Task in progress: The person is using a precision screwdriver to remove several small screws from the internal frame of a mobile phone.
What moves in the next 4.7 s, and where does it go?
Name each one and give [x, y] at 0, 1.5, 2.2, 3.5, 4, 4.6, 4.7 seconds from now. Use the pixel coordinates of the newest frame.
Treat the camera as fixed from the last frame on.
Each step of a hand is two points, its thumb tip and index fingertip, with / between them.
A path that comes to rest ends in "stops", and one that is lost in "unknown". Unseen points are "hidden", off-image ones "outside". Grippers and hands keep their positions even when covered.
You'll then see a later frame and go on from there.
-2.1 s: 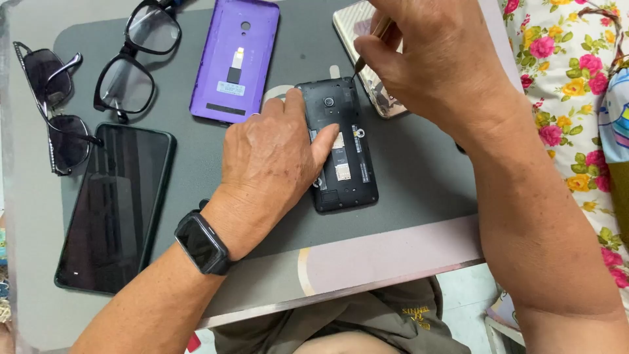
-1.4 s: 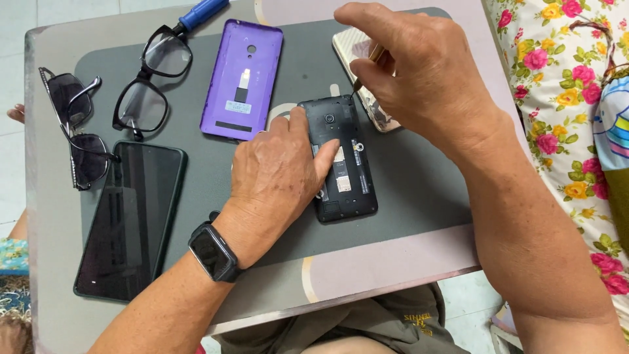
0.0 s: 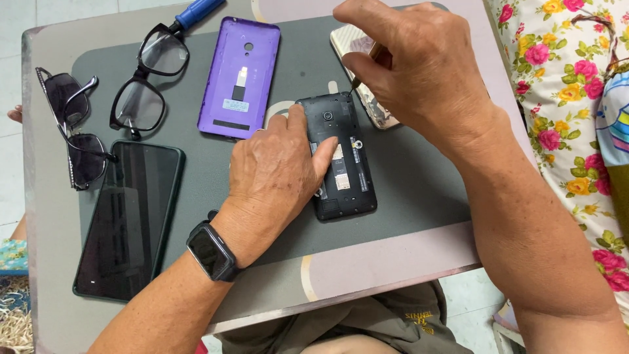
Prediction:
gold precision screwdriver: [374, 52] [362, 59] [361, 61] [354, 62] stops
right hand: [363, 51]/[345, 20] [354, 57]/[328, 22] [350, 61]/[326, 25] [342, 69]/[309, 32] [349, 61]/[323, 39] [350, 61]/[356, 56] [335, 72]/[359, 60]

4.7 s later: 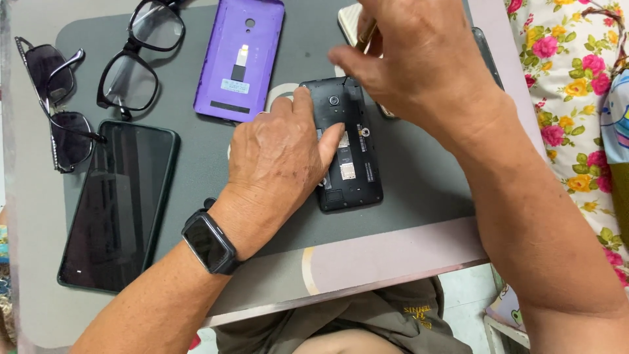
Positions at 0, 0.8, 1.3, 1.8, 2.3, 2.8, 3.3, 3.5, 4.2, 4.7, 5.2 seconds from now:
gold precision screwdriver: [366, 36] [368, 34] [367, 31] [370, 35] [368, 39] [366, 40] [364, 39] [366, 38] [362, 39] [354, 41] [368, 34]
left hand: [340, 128]/[297, 110] [342, 126]/[299, 118] [342, 127]/[299, 113] [341, 129]/[299, 117] [341, 129]/[299, 108] [340, 129]/[300, 107] [335, 129]/[297, 117] [334, 134]/[287, 129] [341, 138]/[289, 139] [343, 142]/[289, 151] [340, 152]/[287, 144]
right hand: [343, 52]/[371, 40] [345, 42]/[360, 50] [352, 43]/[349, 43] [350, 30]/[378, 38] [363, 42]/[357, 49] [349, 48]/[367, 46] [358, 51]/[360, 37] [360, 36]/[374, 40] [363, 48]/[342, 31] [367, 49]/[334, 37] [366, 42]/[383, 47]

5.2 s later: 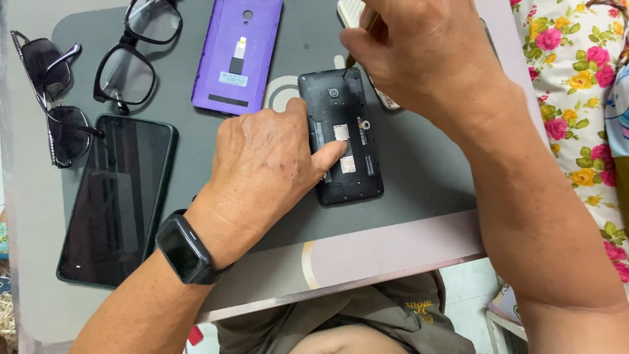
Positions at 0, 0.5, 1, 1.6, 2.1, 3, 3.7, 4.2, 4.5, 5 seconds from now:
right hand: [366, 32]/[384, 37] [375, 34]/[366, 32] [363, 37]/[354, 41] [368, 48]/[350, 42] [362, 28]/[382, 31] [358, 27]/[381, 28] [364, 38]/[356, 35] [364, 39]/[364, 34] [365, 32]/[368, 34] [358, 32]/[362, 37]

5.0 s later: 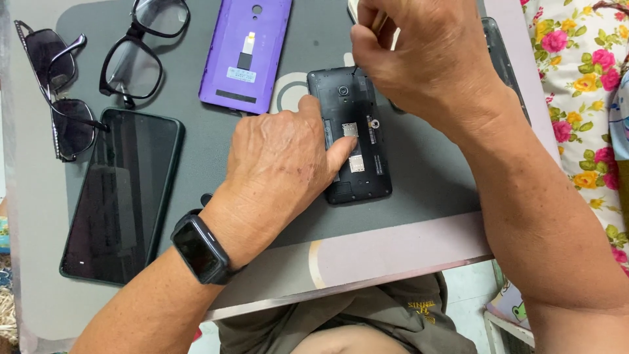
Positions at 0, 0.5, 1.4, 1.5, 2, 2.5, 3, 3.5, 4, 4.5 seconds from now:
gold precision screwdriver: [377, 24] [381, 23] [379, 23] [379, 22] [384, 24] [378, 27] [380, 24] [381, 23] [380, 19] [337, 10]
left hand: [351, 140]/[302, 134] [349, 138]/[300, 136] [349, 138]/[300, 135] [348, 138]/[299, 135] [347, 138]/[300, 133] [349, 138]/[299, 135] [350, 139]/[301, 134] [344, 144]/[291, 144] [345, 143]/[295, 143] [345, 153]/[292, 165]
right hand: [370, 30]/[375, 34] [374, 30]/[384, 34] [376, 31]/[386, 35] [376, 28]/[390, 34] [372, 36]/[393, 39] [377, 43]/[370, 46] [376, 39]/[379, 35] [374, 28]/[396, 27] [379, 30]/[389, 24] [335, 18]/[337, 9]

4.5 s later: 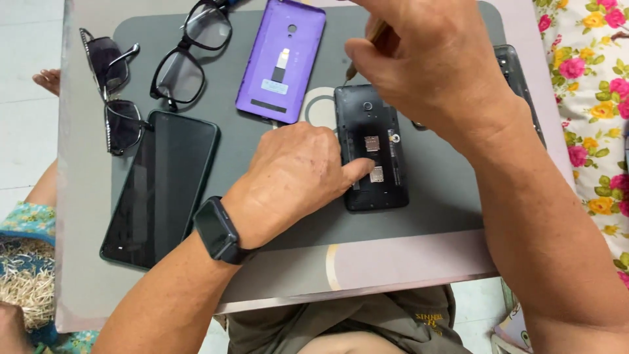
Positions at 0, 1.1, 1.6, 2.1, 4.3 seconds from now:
gold precision screwdriver: [374, 35] [366, 44] [360, 39] [358, 42] [352, 43]
right hand: [371, 42]/[375, 36] [366, 54]/[328, 9] [346, 54]/[354, 35] [368, 46]/[339, 26] [355, 51]/[362, 55]

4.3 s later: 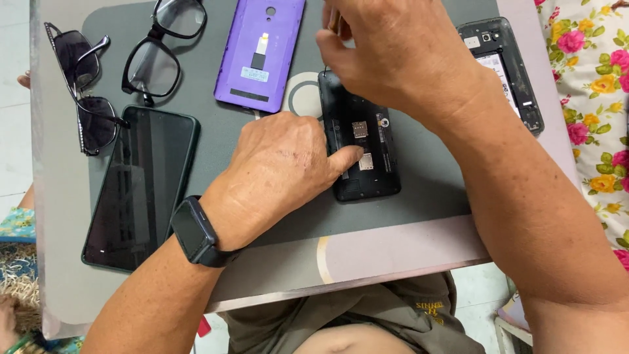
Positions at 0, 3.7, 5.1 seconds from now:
right hand: [338, 31]/[345, 34] [338, 34]/[321, 21] unknown

